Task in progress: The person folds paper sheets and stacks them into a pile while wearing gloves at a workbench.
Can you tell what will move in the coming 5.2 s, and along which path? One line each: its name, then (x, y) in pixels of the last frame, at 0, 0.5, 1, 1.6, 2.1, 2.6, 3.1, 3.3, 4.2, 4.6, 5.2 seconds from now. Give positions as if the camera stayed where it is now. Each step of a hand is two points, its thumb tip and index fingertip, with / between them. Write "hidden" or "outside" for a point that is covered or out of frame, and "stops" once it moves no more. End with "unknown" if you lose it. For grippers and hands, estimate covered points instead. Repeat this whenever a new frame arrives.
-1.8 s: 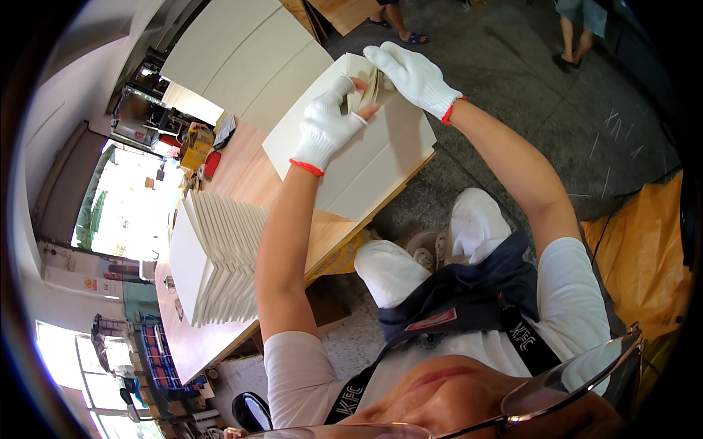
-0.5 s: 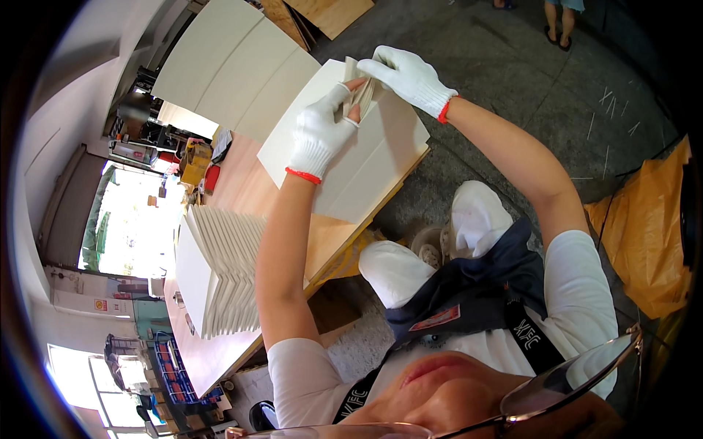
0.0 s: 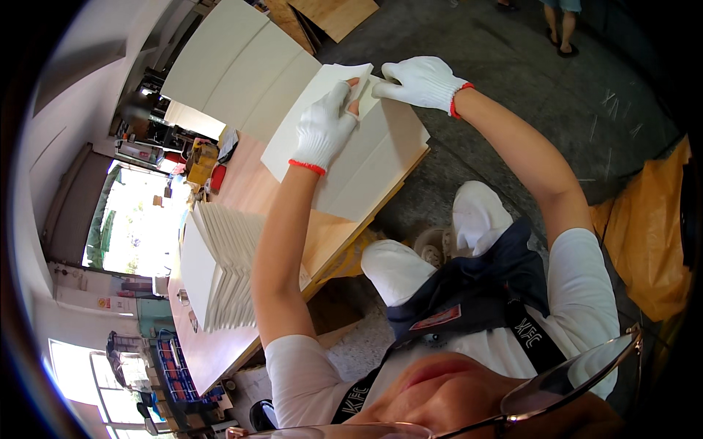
bundle of white paper sheets: (308, 121) (302, 123) (304, 123) (304, 122) (306, 122) (304, 124) (308, 122) (308, 122) (353, 149) (252, 202) (182, 265)
left hand: (357, 104)/(354, 83) (355, 96)/(349, 81) (363, 103)/(355, 83) (363, 104)/(356, 88) (351, 99)/(355, 77) (354, 99)/(357, 78) (356, 95)/(362, 89) (366, 105)/(363, 92) (314, 215)/(339, 193) (241, 266)/(240, 244) (194, 278)/(195, 272)
right hand: (382, 89)/(400, 85) (357, 66)/(373, 74) (366, 65)/(372, 72) (366, 66)/(371, 70) (366, 67)/(377, 75) (377, 74)/(395, 76) (369, 69)/(382, 78) (367, 65)/(376, 85) (433, 89)/(429, 102) (442, 85)/(425, 117) (443, 95)/(425, 128)

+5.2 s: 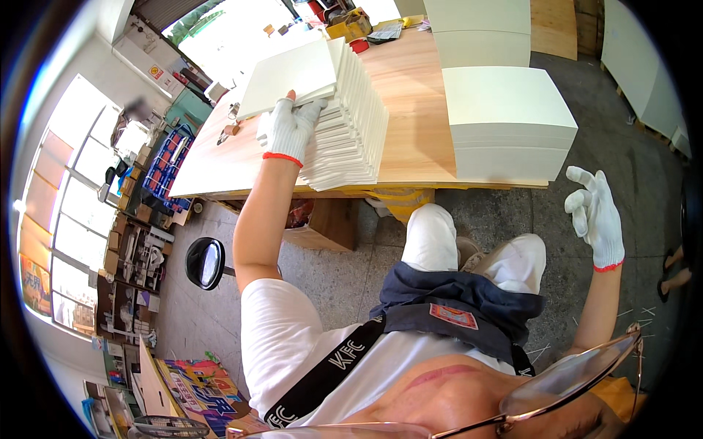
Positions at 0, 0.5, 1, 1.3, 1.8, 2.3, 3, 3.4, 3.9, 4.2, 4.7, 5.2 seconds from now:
bundle of white paper sheets: (289, 77) (288, 80) (304, 85) stops
bundle of white paper sheets: hidden hidden (526, 101) (511, 92) (504, 90) stops
left hand: (289, 95)/(292, 92) (276, 99)/(290, 96) (503, 117)/(515, 102) (529, 104)/(532, 101) (535, 106)/(542, 96) (539, 108)/(547, 91) (539, 102)/(548, 94) (537, 111)/(552, 99) (539, 105)/(546, 108) (539, 117)/(546, 109) (540, 114)/(554, 98) (545, 111)/(549, 98)
right hand: (599, 169)/(568, 173) (597, 175)/(570, 176) (583, 122)/(583, 129) (558, 115)/(573, 128) (565, 87)/(561, 101) (569, 94)/(562, 97) (565, 91)/(564, 107) (583, 97)/(570, 109) (567, 99)/(567, 115) (568, 96)/(563, 114) (563, 126)/(571, 138) (564, 96)/(566, 114)

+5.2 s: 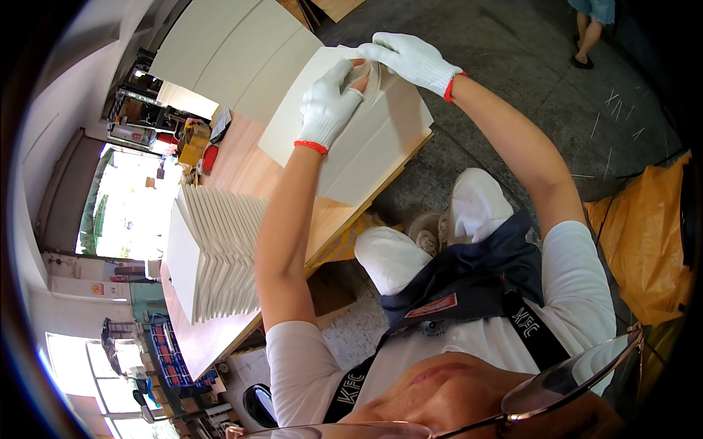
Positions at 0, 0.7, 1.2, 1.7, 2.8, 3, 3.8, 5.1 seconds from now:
bundle of white paper sheets: (308, 108) (306, 106) (307, 107) (307, 107) (310, 106) (308, 107) (359, 129) (166, 253)
left hand: (363, 80)/(358, 63) (356, 76)/(356, 61) (369, 88)/(364, 75) (372, 88)/(356, 55) (373, 97)/(359, 58) (368, 93)/(354, 58) (300, 195)/(333, 172) (173, 269)/(173, 266)
right hand: (364, 50)/(384, 59) (372, 50)/(380, 57) (375, 50)/(383, 57) (371, 51)/(381, 55) (390, 62)/(397, 71) (396, 44)/(405, 58) (442, 76)/(436, 84) (461, 103)/(436, 113)

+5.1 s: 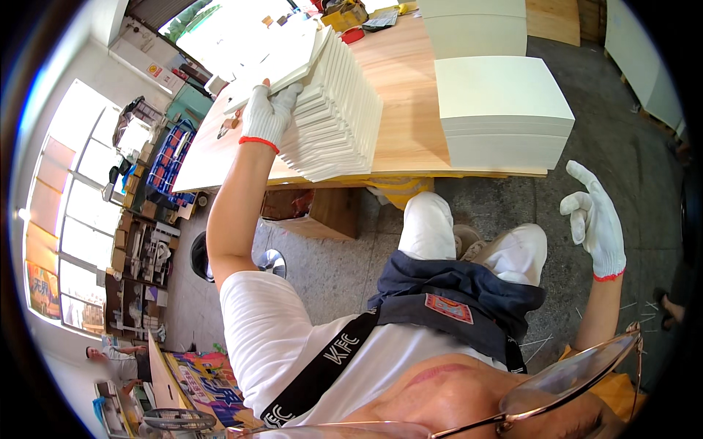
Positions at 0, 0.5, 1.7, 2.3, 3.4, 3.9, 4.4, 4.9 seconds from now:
bundle of white paper sheets: (500, 88) (500, 88) (490, 78) stops
left hand: (266, 82)/(267, 80) (336, 132)/(343, 100) (532, 108)/(540, 87) (533, 105)/(541, 93) (532, 93)/(544, 93) (535, 113)/(541, 96) (533, 106)/(551, 91) (540, 101)/(546, 88)
right hand: (592, 177)/(569, 167) (594, 173)/(577, 163) (567, 85)/(560, 90) (566, 85)/(561, 92) (561, 114)/(574, 121) (565, 91)/(563, 107) (560, 115)/(568, 125) (561, 89)/(561, 104)

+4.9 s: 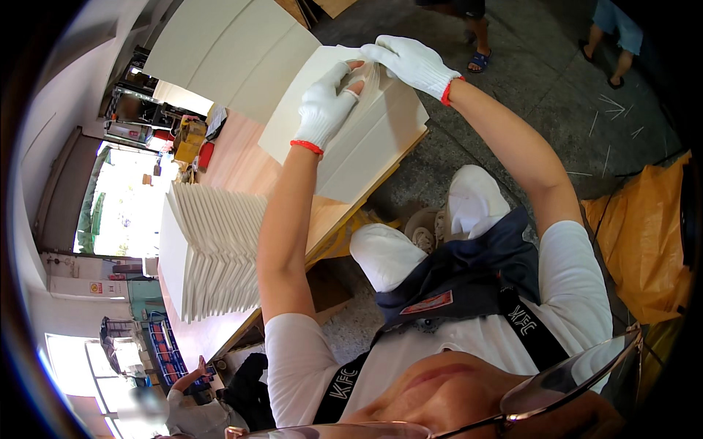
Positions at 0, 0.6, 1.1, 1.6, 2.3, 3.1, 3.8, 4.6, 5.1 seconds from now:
bundle of white paper sheets: (308, 105) (307, 106) (308, 105) (307, 105) (309, 105) (311, 103) (332, 114) (156, 231) (157, 249)
left hand: (360, 83)/(357, 64) (357, 82)/(354, 59) (370, 92)/(364, 73) (359, 80)/(367, 73) (361, 81)/(367, 67) (367, 93)/(369, 72) (387, 187)/(397, 164) (167, 269)/(168, 255) (166, 264)/(167, 259)
right hand: (367, 51)/(382, 61) (372, 51)/(384, 61) (375, 50)/(385, 58) (374, 58)/(388, 62) (383, 53)/(402, 63) (380, 53)/(390, 66) (391, 66)/(387, 75) (462, 101)/(441, 112) (466, 102)/(448, 112)

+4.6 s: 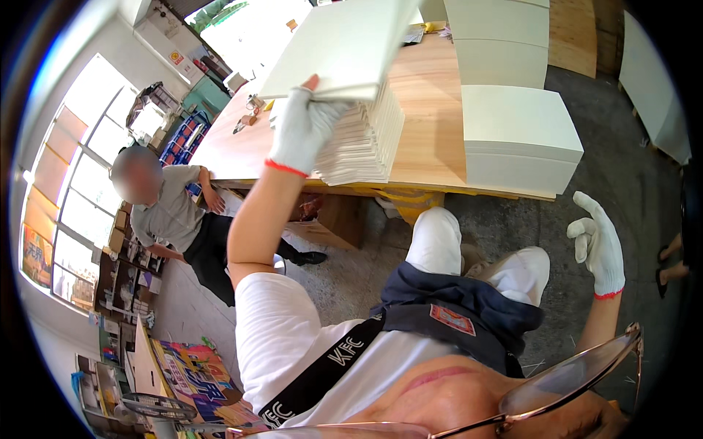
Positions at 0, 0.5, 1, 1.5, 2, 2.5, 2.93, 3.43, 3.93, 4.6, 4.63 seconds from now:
bundle of white paper sheets: (338, 46) (304, 61) (298, 61) (312, 72) stops
left hand: (312, 77)/(319, 71) (297, 77)/(299, 76) (292, 75)/(299, 76) (396, 126)/(395, 89) (538, 125)/(541, 121) (543, 127)/(552, 117) (547, 130)/(553, 112) (546, 133)/(554, 119) (545, 136)/(550, 125) (547, 144)/(555, 127) (547, 144)/(555, 126)
right hand: (596, 204)/(577, 197) (597, 208)/(579, 202) (595, 207)/(576, 200) (599, 181)/(586, 177) (563, 134)/(580, 144) (574, 112)/(567, 126) (575, 117)/(569, 122) stops

